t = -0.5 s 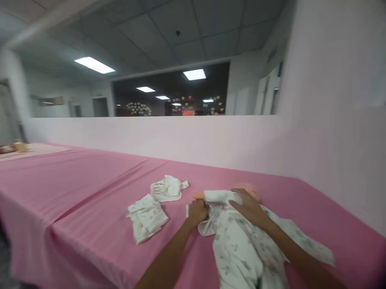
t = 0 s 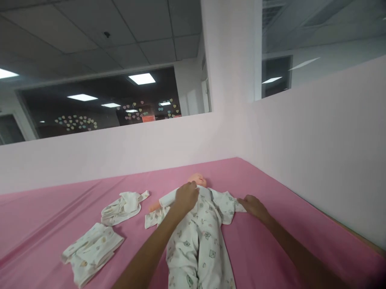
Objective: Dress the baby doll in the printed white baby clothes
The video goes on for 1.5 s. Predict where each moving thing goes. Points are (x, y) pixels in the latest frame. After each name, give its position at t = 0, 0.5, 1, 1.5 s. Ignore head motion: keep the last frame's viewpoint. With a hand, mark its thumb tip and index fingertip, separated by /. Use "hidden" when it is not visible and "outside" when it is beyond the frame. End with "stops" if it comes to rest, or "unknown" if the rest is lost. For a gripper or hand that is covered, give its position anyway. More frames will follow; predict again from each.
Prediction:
printed white baby shirt: (223, 204) (229, 208) (236, 213) (235, 213)
left hand: (196, 191)/(193, 190) (215, 202)/(212, 197) (232, 206)/(230, 198) (228, 197)/(225, 191)

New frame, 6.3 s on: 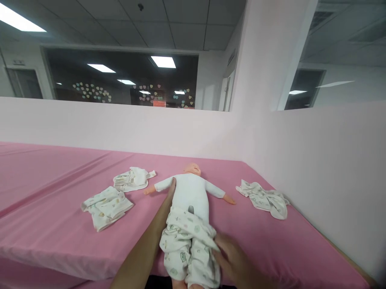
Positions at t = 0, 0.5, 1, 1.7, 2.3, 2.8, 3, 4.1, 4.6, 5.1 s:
printed white baby pants: (190, 245) (191, 239) (193, 241) (196, 248) (196, 261) (197, 284) outside outside outside outside
right hand: (212, 244)/(212, 251) (204, 287)/(212, 225) (202, 280)/(212, 227) (208, 265)/(212, 238) (211, 256)/(214, 256) outside/(227, 262) (252, 288)/(238, 263) outside outside outside

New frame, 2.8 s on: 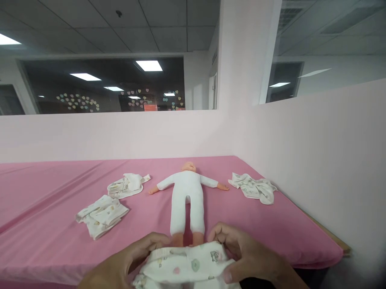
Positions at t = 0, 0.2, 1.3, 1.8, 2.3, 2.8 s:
printed white baby pants: (186, 268) (189, 272) (194, 279) (204, 288) (199, 278) (201, 231)
left hand: outside/(171, 245) outside/(160, 258) (149, 266)/(159, 268) outside (130, 258)/(141, 250) (184, 204)/(182, 205)
right hand: (227, 284)/(213, 246) (231, 261)/(220, 244) outside/(236, 284) outside outside (219, 213)/(237, 238)

